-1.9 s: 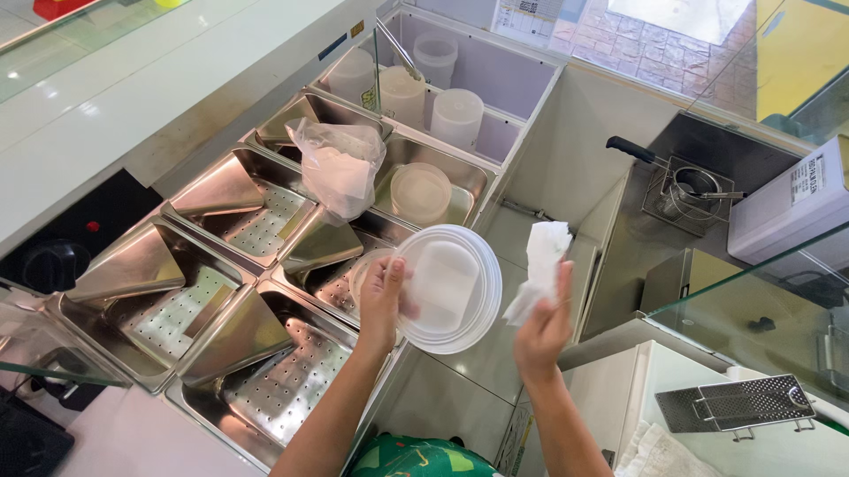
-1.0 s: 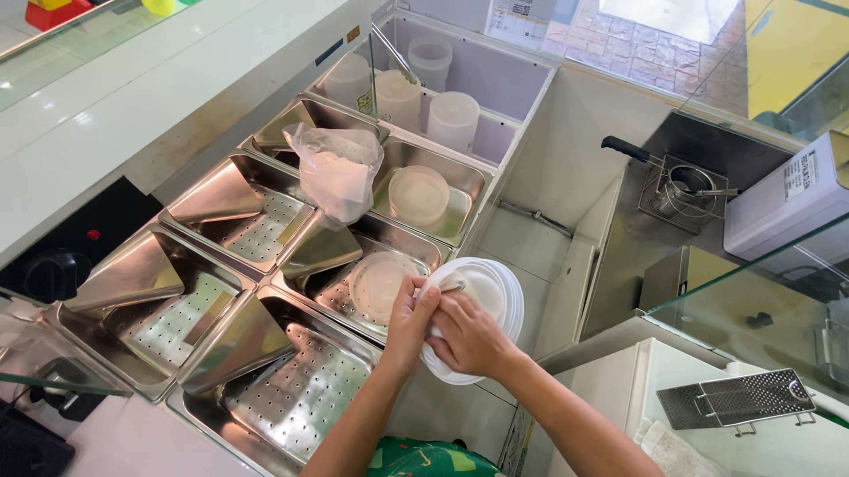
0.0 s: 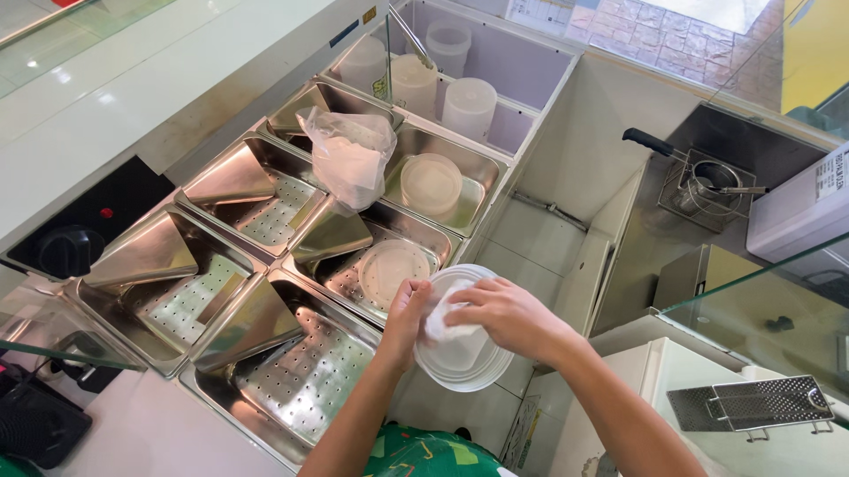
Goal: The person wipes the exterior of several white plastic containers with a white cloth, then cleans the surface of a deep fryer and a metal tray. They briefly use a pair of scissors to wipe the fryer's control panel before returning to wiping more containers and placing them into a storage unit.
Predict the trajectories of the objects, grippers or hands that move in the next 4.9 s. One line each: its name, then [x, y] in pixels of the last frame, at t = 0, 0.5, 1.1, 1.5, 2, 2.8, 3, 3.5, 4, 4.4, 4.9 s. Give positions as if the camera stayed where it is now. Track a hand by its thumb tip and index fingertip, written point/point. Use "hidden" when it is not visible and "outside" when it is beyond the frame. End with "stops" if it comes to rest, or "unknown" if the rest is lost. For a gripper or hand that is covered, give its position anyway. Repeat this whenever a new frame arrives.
round translucent plastic lid: [464, 329] [473, 318] [478, 323] [470, 316] [464, 296] [431, 253] [415, 248] [447, 280] [449, 285] [470, 319] [436, 277]
white paper towel: [454, 325] [467, 312] [457, 283] [449, 291] [457, 287] [435, 279] [429, 303] [457, 253] [443, 289] [451, 278] [480, 268]
left hand: [422, 282]/[428, 291] [409, 279]/[432, 283] [413, 281]/[436, 285] [410, 276]/[431, 284] [446, 274]/[428, 256] [410, 280]/[395, 242] [396, 266]/[380, 237] [401, 278]/[400, 255] [401, 281]/[398, 252] [422, 308]/[433, 267] [389, 288]/[376, 258]
right hand: [485, 318]/[454, 316] [435, 331]/[430, 313] [459, 295]/[467, 284] [467, 311]/[448, 298] [442, 321]/[435, 308] [454, 272]/[452, 272] [435, 296]/[428, 313] [475, 270]/[461, 263] [450, 328]/[432, 302] [445, 311]/[436, 297] [475, 305]/[472, 269]

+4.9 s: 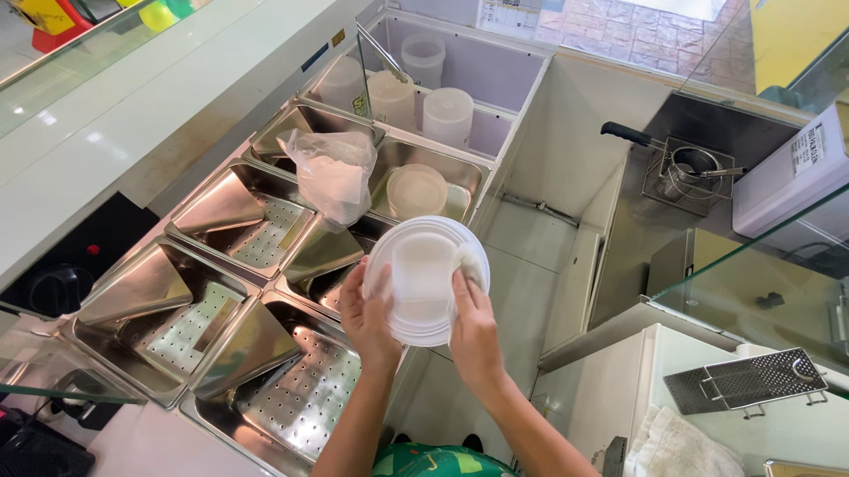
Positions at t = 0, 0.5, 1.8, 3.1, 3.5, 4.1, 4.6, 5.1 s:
round translucent plastic lid: [426, 281] [434, 278] [467, 242] [462, 264] [438, 286] [455, 318] [453, 321] [442, 339]
white paper towel: [468, 269] [505, 291] [513, 310] [460, 307] [514, 317] [462, 313] [508, 274] [492, 298]
left hand: [380, 296]/[366, 266] [383, 284]/[375, 246] [420, 309]/[439, 286] [420, 304]/[427, 299] [366, 285]/[390, 273] [408, 293]/[408, 290] [394, 284]/[401, 283] [409, 296]/[413, 292]
right hand: [465, 306]/[460, 270] [521, 318]/[516, 303] [532, 265]/[515, 252] [455, 323]/[454, 303] [523, 330]/[513, 307] [459, 337]/[445, 313] [505, 312]/[489, 295] [481, 341]/[454, 331]

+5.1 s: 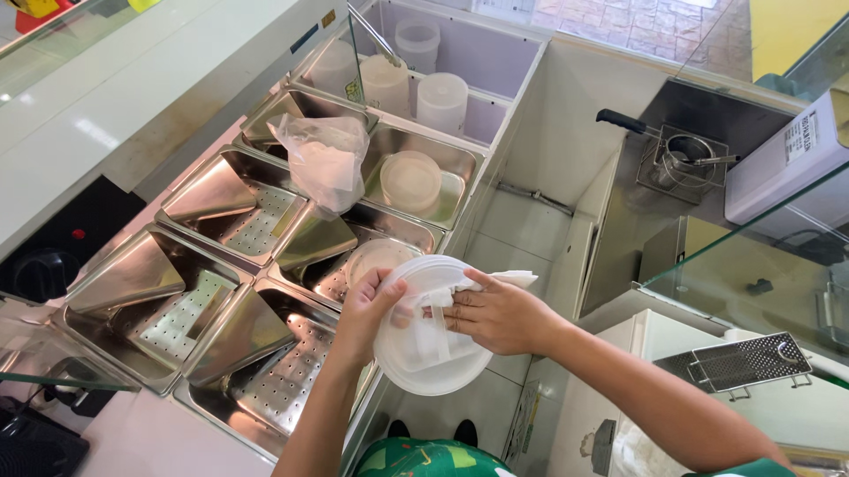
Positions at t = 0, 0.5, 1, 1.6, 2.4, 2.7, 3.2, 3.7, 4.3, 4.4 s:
round translucent plastic lid: [434, 326] [427, 294] [441, 279] [490, 303] [404, 314] [374, 312] [371, 326] stops
white paper towel: [484, 285] [504, 288] [551, 284] [548, 250] [496, 362] [489, 351] [517, 256] [572, 245] [541, 239] [538, 230]
left hand: [400, 283]/[405, 280] [405, 284]/[396, 269] [380, 269]/[386, 259] [472, 364]/[474, 366] [405, 366]/[413, 355] [395, 360]/[390, 342] [517, 286]/[518, 250] [440, 141]/[438, 156] [450, 158]/[449, 159] [453, 161]/[449, 160]
right hand: [472, 328]/[446, 318] [471, 319]/[450, 292] [560, 306]/[544, 293] [563, 289]/[552, 263] [487, 327]/[493, 323] [497, 326]/[494, 317] [529, 261]/[514, 257] [575, 231]/[568, 231] [556, 223]/[545, 224] [554, 214]/[542, 216]

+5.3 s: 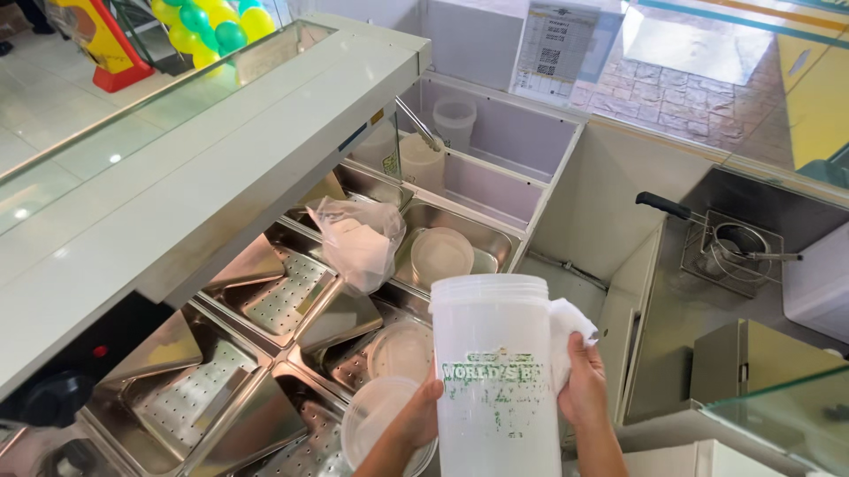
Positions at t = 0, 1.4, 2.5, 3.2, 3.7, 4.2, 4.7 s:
white paper towel: [569, 335] outside outside outside outside outside outside
white plastic tub with worn green print: [495, 378] outside outside outside outside outside outside
left hand: [437, 385]/[455, 339] outside outside outside outside outside outside
right hand: [571, 340]/[558, 331] outside outside outside outside outside outside

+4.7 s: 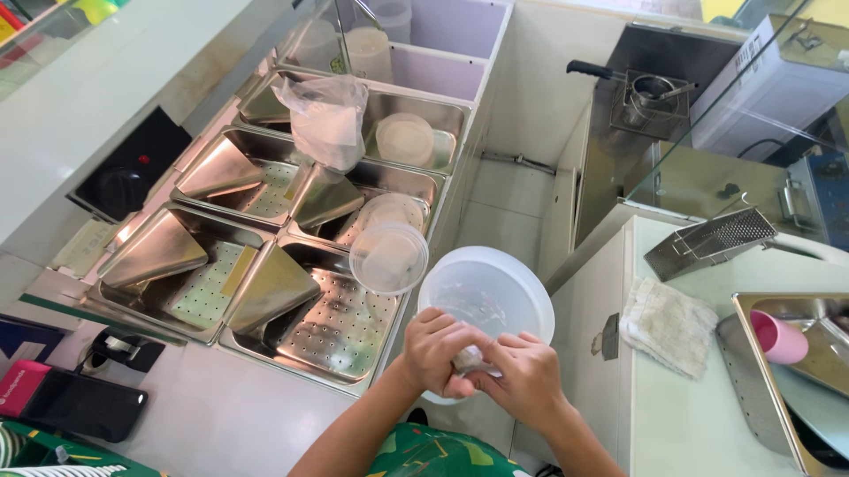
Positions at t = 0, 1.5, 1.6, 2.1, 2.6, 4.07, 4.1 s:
white paper towel: [468, 358] [579, 369] [666, 349] [585, 307] [529, 286] [514, 344] [517, 336]
white plastic tub with worn green print: [484, 318] [474, 275] [471, 287] [455, 275] [463, 340] [491, 298] [492, 293]
left hand: [473, 387]/[473, 332] [405, 298]/[416, 262] [405, 302]/[414, 269] [410, 321]/[410, 293] [401, 346]/[401, 324] [481, 315]/[469, 281] [475, 313]/[462, 280]
right hand: [465, 378]/[472, 337] [584, 354]/[598, 328] [641, 352]/[658, 333] [645, 306]/[594, 270] [534, 330]/[516, 302] [486, 365]/[473, 333] [488, 361]/[475, 331]

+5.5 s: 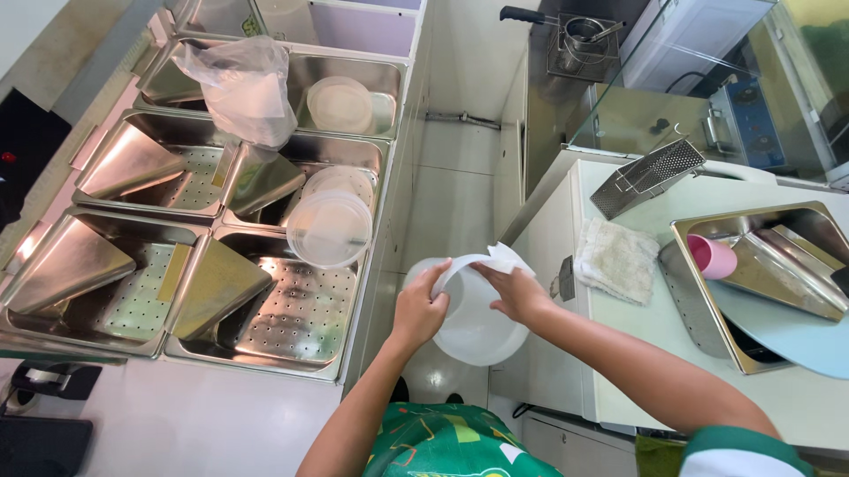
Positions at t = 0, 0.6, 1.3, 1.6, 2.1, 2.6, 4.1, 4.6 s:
white paper towel: [504, 260] [476, 268] [441, 279] [430, 310] [448, 251] hidden hidden [526, 114]
white plastic tub with worn green print: [471, 309] [482, 312] [474, 297] [454, 275] [474, 288] [479, 326] [530, 305] [454, 134]
left hand: [441, 294]/[449, 259] [457, 308]/[463, 278] [434, 287]/[432, 270] [412, 261]/[411, 248] [433, 263]/[432, 247] [445, 313]/[451, 282] [503, 305]/[510, 275] [423, 130]/[415, 118]
right hand: [490, 307]/[480, 263] [432, 313]/[419, 301] [443, 287]/[427, 273] [443, 334]/[437, 310] [454, 268]/[450, 262] [440, 305]/[428, 296] [472, 262]/[464, 262] [561, 101]/[551, 100]

